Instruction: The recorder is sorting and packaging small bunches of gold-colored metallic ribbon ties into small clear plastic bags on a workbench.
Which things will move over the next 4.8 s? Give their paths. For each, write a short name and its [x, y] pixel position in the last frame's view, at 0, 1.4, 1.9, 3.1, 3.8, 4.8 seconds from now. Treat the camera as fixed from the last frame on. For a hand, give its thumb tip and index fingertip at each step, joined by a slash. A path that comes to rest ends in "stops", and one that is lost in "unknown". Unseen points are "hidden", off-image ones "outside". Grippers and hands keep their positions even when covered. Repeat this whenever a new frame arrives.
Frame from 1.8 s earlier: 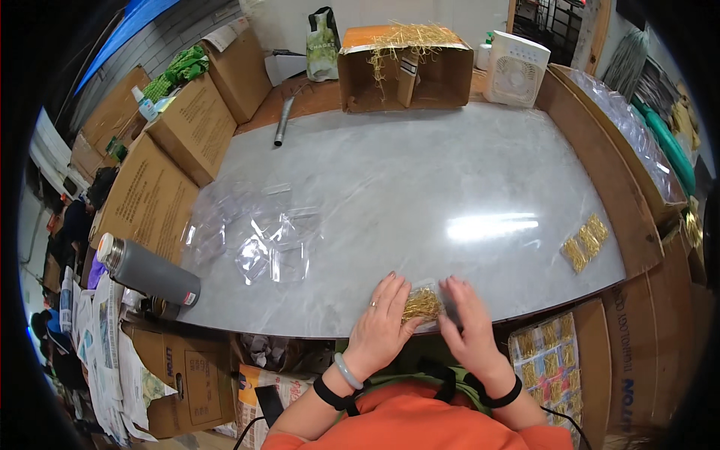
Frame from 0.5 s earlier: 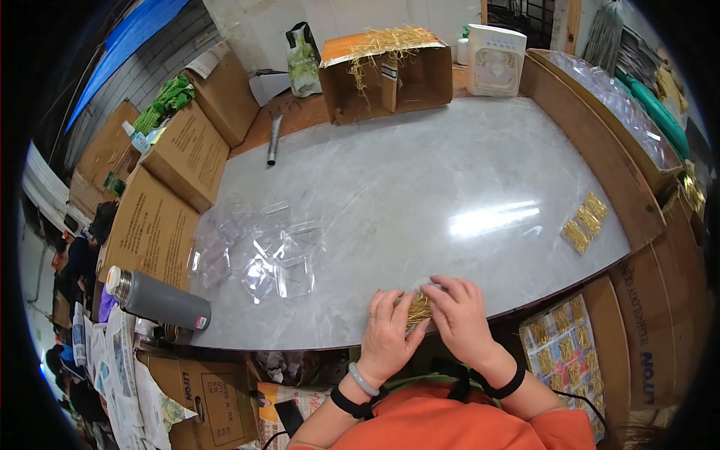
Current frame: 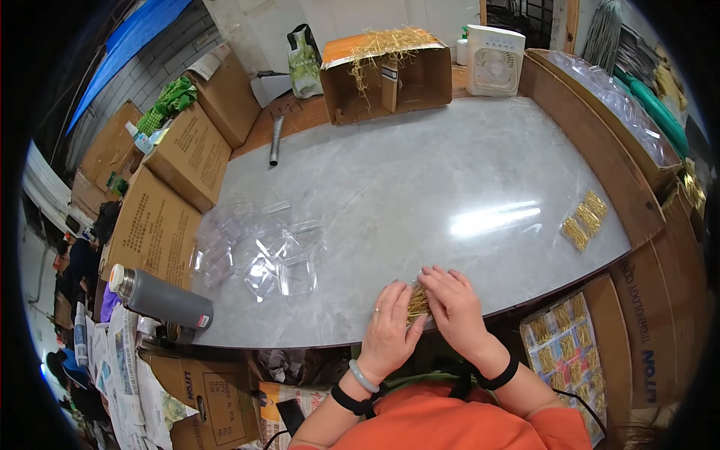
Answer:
small clear plastic pack of gold ties: [420, 303] [412, 299] [423, 289] [439, 291] [445, 293] [435, 288]
left hand: [421, 316]/[407, 287] [399, 333]/[397, 312] [407, 330]/[404, 300] [429, 309]/[426, 281] [431, 311]/[434, 281] [423, 329]/[396, 266]
right hand: [428, 296]/[424, 272] [405, 319]/[417, 278] [415, 309]/[421, 273] [437, 312]/[440, 273] [439, 309]/[446, 274] [424, 305]/[433, 276]

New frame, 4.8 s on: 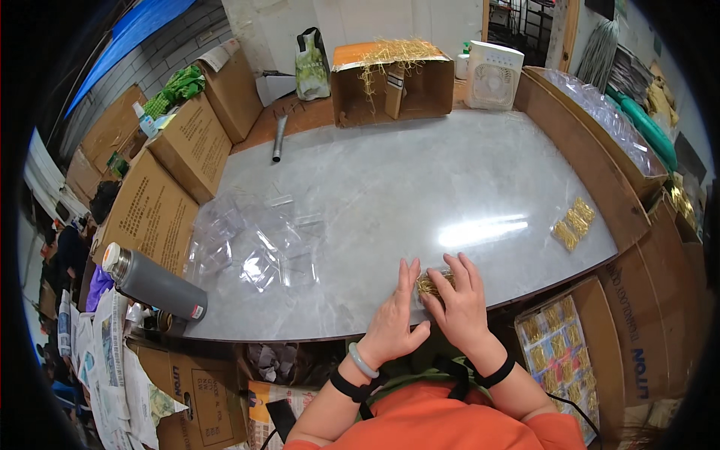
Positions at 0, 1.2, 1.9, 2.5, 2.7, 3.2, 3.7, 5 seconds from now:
small clear plastic pack of gold ties: [434, 283] [437, 282] [444, 282] [450, 282] [449, 283] [542, 272] [549, 252] [549, 252]
grey steel thermos cup lid: [163, 321] [163, 321] [163, 321] [163, 321] [163, 321] [163, 321] [163, 321] [176, 336]
left hand: [424, 321]/[401, 258] [442, 309]/[423, 265] [440, 307]/[422, 265] [436, 303]/[433, 271] [440, 306]/[435, 268] [452, 316]/[427, 258] [374, 330]/[354, 304] [201, 334]/[171, 333]
right hand: [424, 299]/[435, 270] [431, 298]/[441, 264] [453, 291]/[455, 258] [458, 277]/[461, 254] [457, 268]/[460, 247] [560, 275]/[570, 260] [580, 266]/[590, 260] [478, 260]/[482, 237]

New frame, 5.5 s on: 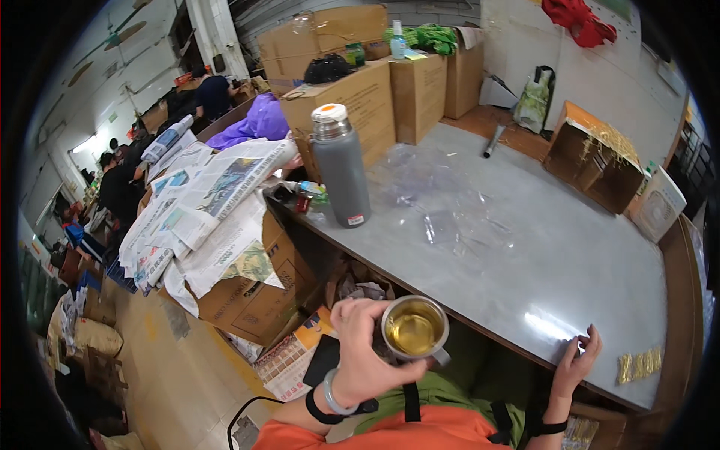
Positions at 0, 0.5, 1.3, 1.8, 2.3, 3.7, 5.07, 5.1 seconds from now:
grey steel thermos cup lid: [413, 330] [560, 415] [643, 418] hidden [702, 218] [652, 189] [677, 214] [676, 216]
loose bunch of gold ribbon ties: [608, 138] [608, 138] [608, 138] [608, 138] [608, 138] [611, 249] [644, 253] [642, 253]
left hand: [420, 356]/[396, 308] [533, 434]/[524, 389] [568, 445]/[556, 432] [607, 423]/[601, 397] [647, 297]/[639, 286] [619, 273]/[609, 200] [641, 291]/[637, 257] [637, 291]/[635, 257]
right hand: [577, 341]/[592, 325] [572, 343]/[587, 327] [563, 340]/[581, 324] [583, 330]/[601, 303] [620, 223]/[630, 186] [623, 249]/[628, 240] [650, 266]/[647, 264] [650, 268]/[647, 265]

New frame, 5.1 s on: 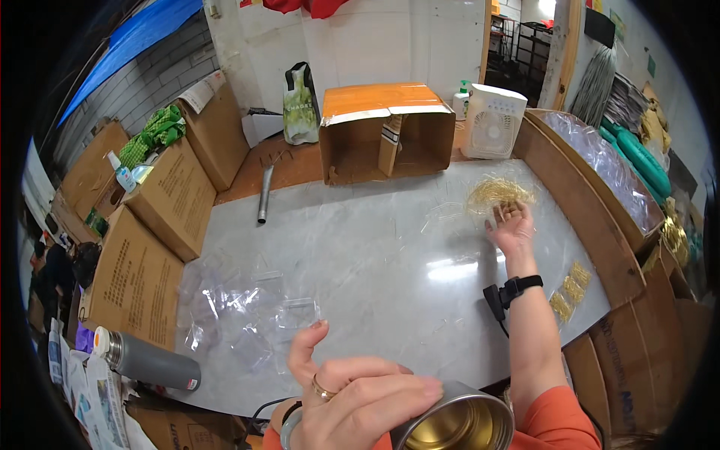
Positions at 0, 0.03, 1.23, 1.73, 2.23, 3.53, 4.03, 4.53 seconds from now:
grey steel thermos cup lid: [452, 422] [453, 422] [472, 421] [453, 438] [440, 444] [420, 442] outside outside
loose bunch of gold ribbon ties: [498, 197] [496, 198] [520, 190] [481, 172] [404, 185] [394, 185] [410, 171] [434, 181]
left hand: [448, 435]/[426, 387] [444, 429]/[424, 386] [443, 412]/[428, 402] [429, 447]/[410, 443] outside outside outside outside
right hand: [514, 201]/[509, 199] [515, 202]/[510, 200] [536, 173]/[529, 171] [524, 153]/[499, 147] [417, 179]/[414, 176] [426, 162]/[409, 157] [434, 159]/[416, 160] [447, 166]/[441, 166]

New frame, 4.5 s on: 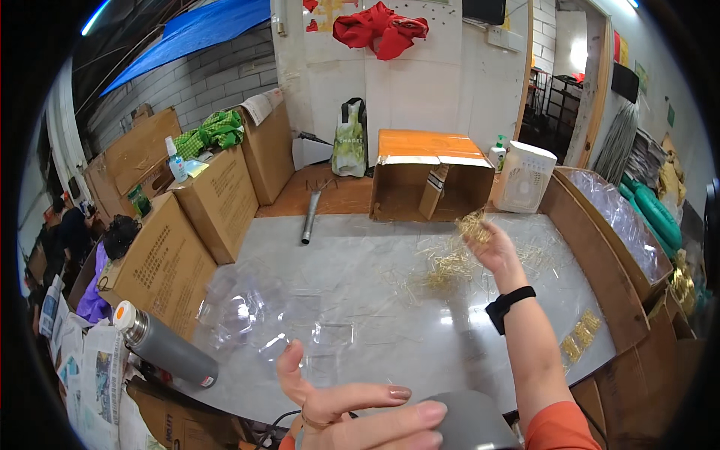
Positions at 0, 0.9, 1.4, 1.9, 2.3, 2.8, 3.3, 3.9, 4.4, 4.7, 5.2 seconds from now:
grey steel thermos cup lid: [464, 425] [431, 398] [474, 407] outside hidden hidden outside [122, 312] [136, 312] [130, 316] [130, 316]
loose bunch of gold ribbon ties: [474, 228] [518, 272] [523, 311] [503, 312] [495, 322] [478, 318] [491, 322] [497, 322] [498, 323] [503, 306] [493, 299]
left hand: outside/[396, 433] [408, 361]/[389, 361] [469, 431]/[455, 367] outside unknown
right hand: [485, 216]/[480, 216] [525, 265]/[518, 260] [528, 304]/[521, 303] [508, 303]/[499, 300] [501, 310]/[494, 304] [480, 309]/[475, 302] [497, 308]/[491, 306] [505, 310]/[499, 302] [506, 311]/[499, 302] [504, 293]/[498, 287] [483, 306]/[479, 306]

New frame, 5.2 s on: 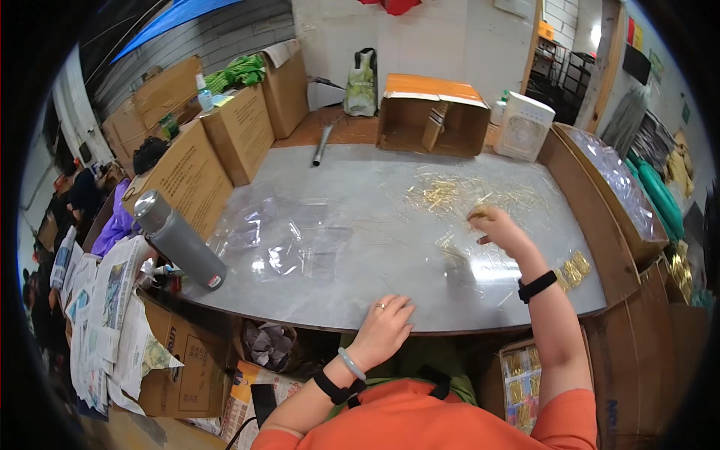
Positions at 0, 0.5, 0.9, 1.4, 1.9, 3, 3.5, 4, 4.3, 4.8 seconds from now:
loose bunch of gold ribbon ties: [480, 214] [426, 285] [429, 284] [441, 258] [447, 252] [410, 283] [405, 292] [404, 300] [414, 299] [414, 303]
left hand: [410, 326]/[412, 307] [421, 325]/[396, 282] [426, 319]/[407, 277] [424, 312]/[396, 270] [424, 316]/[397, 271] [407, 318]/[388, 276] [398, 313]/[394, 278] [398, 319]/[396, 283] [399, 327]/[386, 280] [413, 327]/[402, 280]
right hand: [471, 219]/[468, 221] [442, 312]/[451, 272] [442, 290]/[464, 266] [457, 265]/[464, 253] [456, 266]/[460, 256] [440, 317]/[443, 289] [423, 302]/[421, 286] [413, 310]/[414, 286] [433, 304]/[426, 281] [430, 315]/[429, 289]

